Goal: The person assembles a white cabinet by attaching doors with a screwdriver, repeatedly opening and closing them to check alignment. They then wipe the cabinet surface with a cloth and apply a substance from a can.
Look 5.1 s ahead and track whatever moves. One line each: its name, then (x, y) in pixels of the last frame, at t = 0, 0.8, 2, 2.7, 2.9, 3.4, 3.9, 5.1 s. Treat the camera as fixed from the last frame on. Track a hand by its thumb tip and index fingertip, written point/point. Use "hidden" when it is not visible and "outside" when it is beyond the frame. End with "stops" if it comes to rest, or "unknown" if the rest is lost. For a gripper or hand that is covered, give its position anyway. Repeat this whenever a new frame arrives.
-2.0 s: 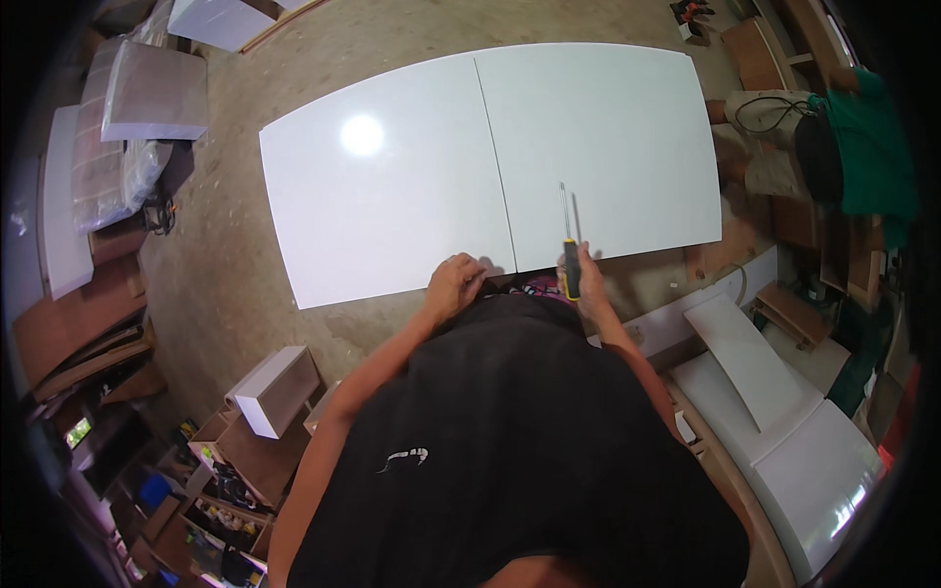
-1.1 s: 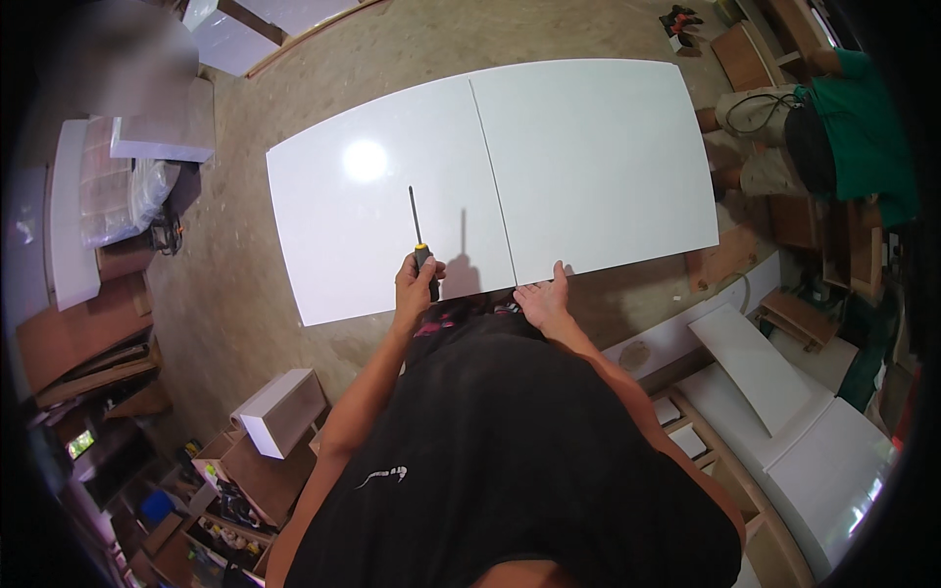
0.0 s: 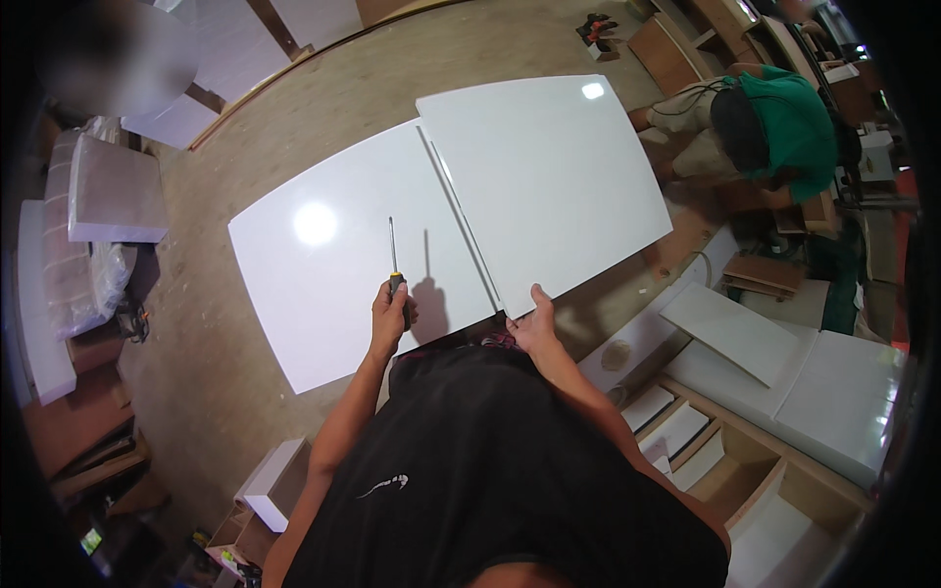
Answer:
black and yellow screwdriver: (396, 273) (605, 220) (608, 227) (603, 226) (605, 220) (611, 213) (452, 324) (398, 372)
glossy white cabinet door: (551, 187) (716, 131) (734, 157) (731, 159) (732, 159) (727, 153) (570, 169) (551, 182)
left hand: (405, 285)/(407, 286) (591, 224)/(596, 223) (591, 231)/(597, 237) (590, 222)/(596, 231) (593, 223)/(596, 219) (601, 228)/(600, 215) (451, 341)/(444, 330) (407, 390)/(395, 380)
right hand: (538, 283)/(524, 285) (812, 230)/(806, 247) (823, 265)/(834, 251) (833, 276)/(823, 250) (832, 280)/(824, 253) (806, 279)/(812, 258) (574, 293)/(563, 289) (520, 313)/(497, 281)

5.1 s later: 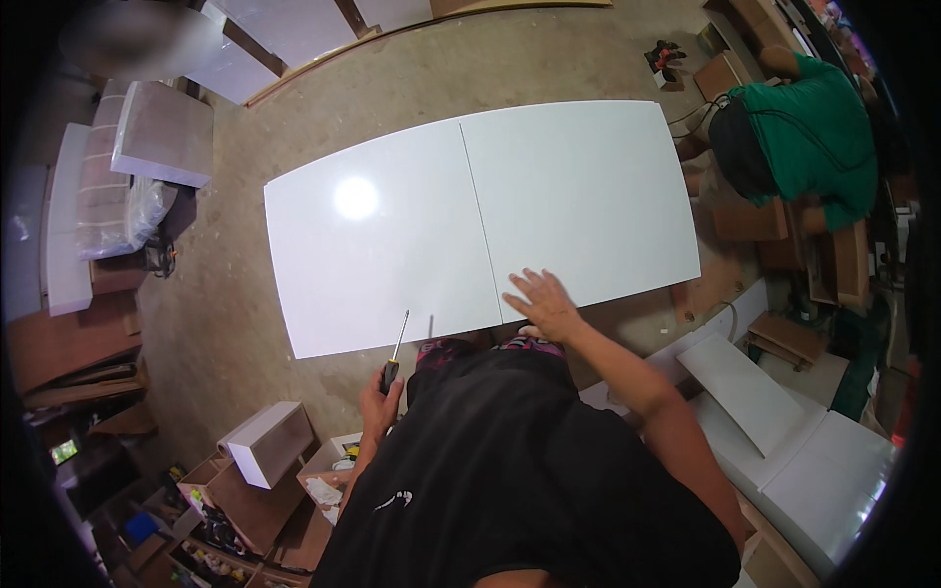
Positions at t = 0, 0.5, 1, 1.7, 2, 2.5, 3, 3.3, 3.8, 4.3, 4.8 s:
black and yellow screwdriver: (394, 360) (407, 336) (405, 332) (410, 319) (410, 311) (403, 348) (389, 278) (375, 257) (396, 260) (461, 211) (606, 159)
glossy white cabinet door: (588, 204) (588, 204) (588, 204) (588, 204) (588, 204) (588, 204) (588, 204) (586, 203) (589, 207) (678, 165) (766, 168)
left hand: (398, 379)/(390, 367) (408, 358)/(398, 343) (404, 354)/(396, 339) (409, 340)/(402, 327) (414, 334)/(404, 322) (415, 367)/(405, 366) (401, 294)/(391, 300) (387, 274)/(377, 281) (404, 280)/(395, 283) (458, 239)/(456, 219) (595, 163)/(600, 163)
right hand: (526, 330)/(508, 293) (505, 327)/(494, 291) (515, 329)/(512, 281) (501, 328)/(497, 295) (509, 272)/(509, 245) (470, 139)/(470, 116) (564, 306)/(567, 310) (546, 299)/(538, 304) (550, 303)/(541, 308) (730, 351)/(713, 332) (851, 328)/(829, 334)

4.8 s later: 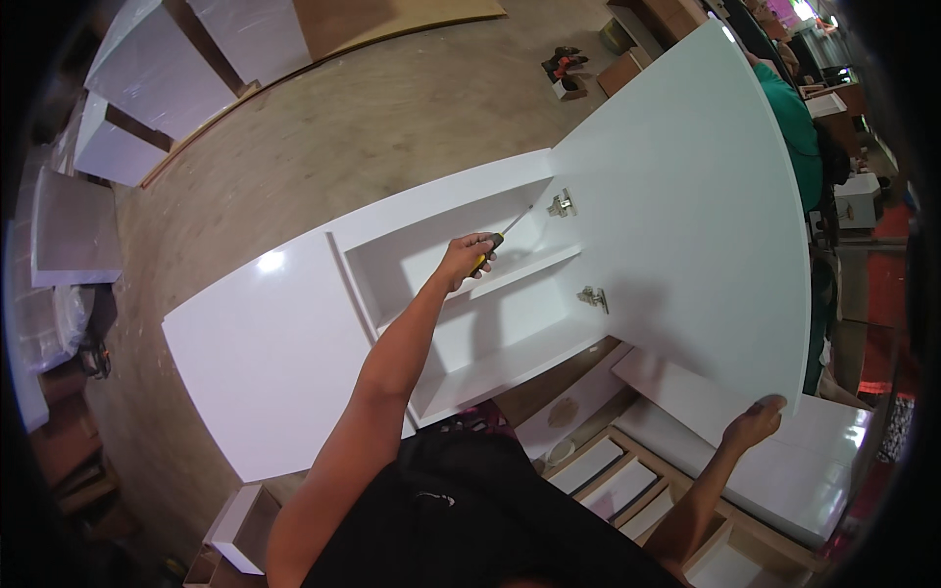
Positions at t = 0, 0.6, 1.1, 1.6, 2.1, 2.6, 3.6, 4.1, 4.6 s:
black and yellow screwdriver: (501, 235) (519, 238) (519, 237) (517, 232) (518, 227) (468, 278) (313, 434) (328, 433) (368, 451)
glossy white cabinet door: (691, 228) (698, 226) (700, 226) (701, 229) (701, 232) (665, 230) (480, 290) (480, 275) (480, 275)
left hand: (489, 244)/(494, 239) (509, 242)/(514, 243) (507, 240)/(512, 244) (508, 242)/(506, 241) (503, 240)/(508, 229) (467, 305)/(458, 303) (323, 455)/(319, 456) (340, 453)/(334, 452) (385, 460)/(381, 450)
right hand: (785, 400)/(761, 399) (797, 406)/(795, 377) (802, 397)/(799, 372) (802, 403)/(797, 376) (793, 418)/(792, 385) (716, 427)/(726, 424) (435, 411)/(417, 395) (432, 434)/(408, 407) (426, 428)/(418, 401)

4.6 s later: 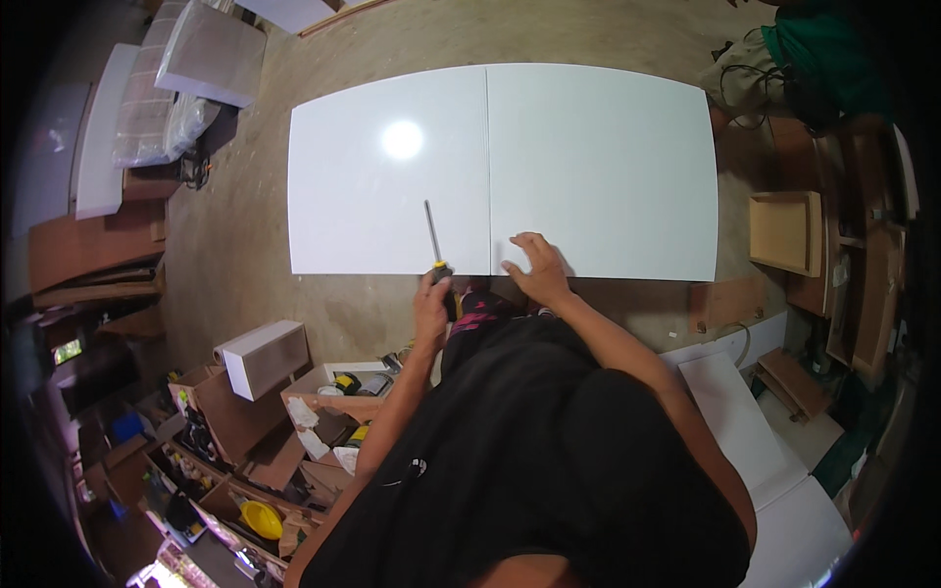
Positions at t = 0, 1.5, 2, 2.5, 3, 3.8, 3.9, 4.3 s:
black and yellow screwdriver: (438, 260) (562, 224) (488, 185) (352, 149) (347, 146) (348, 149) (348, 145) (347, 137)
glossy white cabinet door: (385, 173) (390, 185) (301, 173) (215, 190) (195, 184) (193, 188) stops
left hand: (450, 276)/(450, 268) (436, 272)/(458, 274) (279, 323)/(294, 312) (182, 344)/(193, 350) (179, 346)/(183, 349) (171, 341)/(188, 352) (168, 341)/(188, 350) (166, 335)/(189, 352)
right hand: (504, 268)/(509, 240) (562, 229)/(560, 247) (493, 205)/(499, 197) (366, 153)/(369, 147) (360, 151)/(360, 143) (361, 153)/(361, 144) (363, 149)/(360, 140) (362, 139)/(358, 133)

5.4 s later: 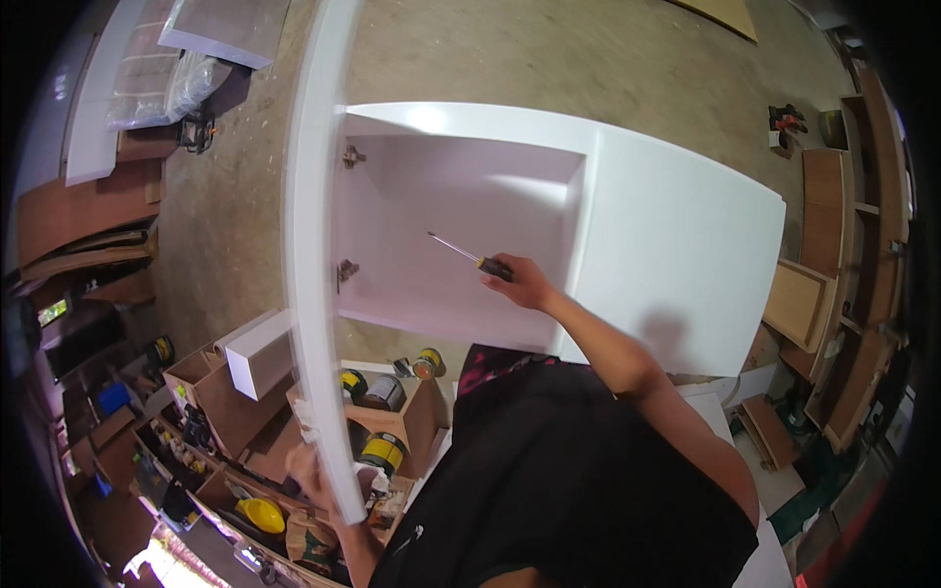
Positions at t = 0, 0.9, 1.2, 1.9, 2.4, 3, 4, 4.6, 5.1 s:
black and yellow screwdriver: (476, 260) (665, 350) (633, 362) (604, 433) (647, 416) (665, 446) (747, 398) (784, 331) (770, 338)
glossy white cabinet door: (313, 235) (454, 217) (445, 222) stops
left hand: (339, 459)/(319, 447) (533, 352)/(546, 333) (510, 369)/(513, 352) (526, 356)/(537, 329) (556, 338)/(558, 314) (614, 357)/(604, 326) (762, 219)/(765, 191) (663, 443)/(650, 447) (660, 421)/(653, 421)
right hand: (486, 278)/(491, 267) (660, 370)/(659, 364) (625, 379)/(629, 375) (593, 440)/(597, 444) (639, 425)/(639, 430) (659, 446)/(651, 452) (744, 404)/(738, 413) (781, 336)/(780, 344) (770, 349)/(765, 350)

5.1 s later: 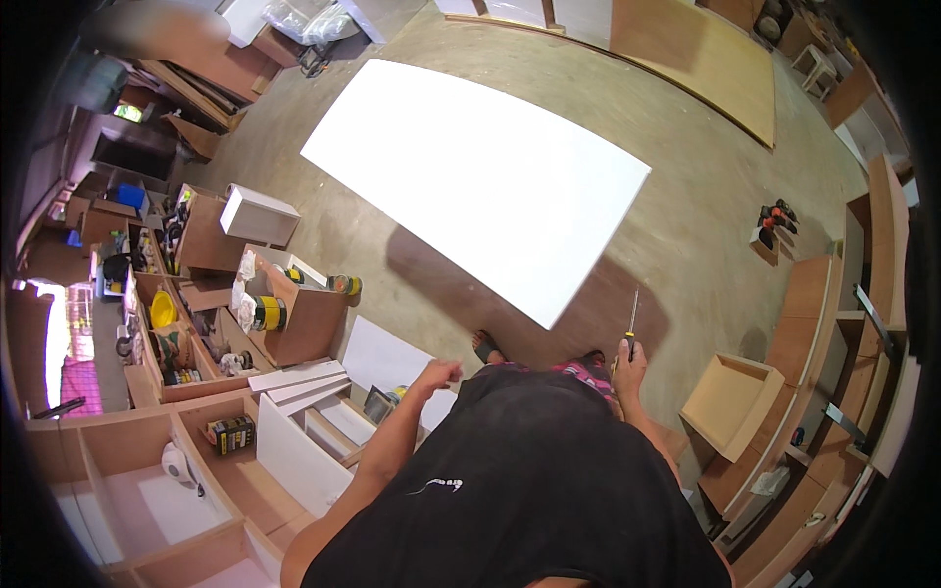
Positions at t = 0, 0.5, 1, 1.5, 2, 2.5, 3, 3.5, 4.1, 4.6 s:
black and yellow screwdriver: (629, 332) (420, 260) (328, 278) (295, 292) (279, 220) (293, 242) (291, 177) (305, 169) (362, 141) (385, 151)
left hand: (464, 363)/(464, 370) (421, 303)/(429, 288) (338, 290)/(339, 284) (303, 297)/(302, 301) (283, 226)/(283, 228) (292, 250)/(291, 253) (293, 186)/(293, 186) (308, 183)/(305, 185) (357, 153)/(352, 153) (381, 171)/(372, 172)
right hand: (624, 341)/(622, 350) (419, 270)/(411, 272) (342, 260)/(350, 253) (336, 191)/(334, 176) (319, 162)/(320, 155) (323, 205)/(331, 204) (371, 223)/(379, 233) (415, 261)/(423, 273) (453, 285)/(463, 298) (547, 370)/(542, 367)

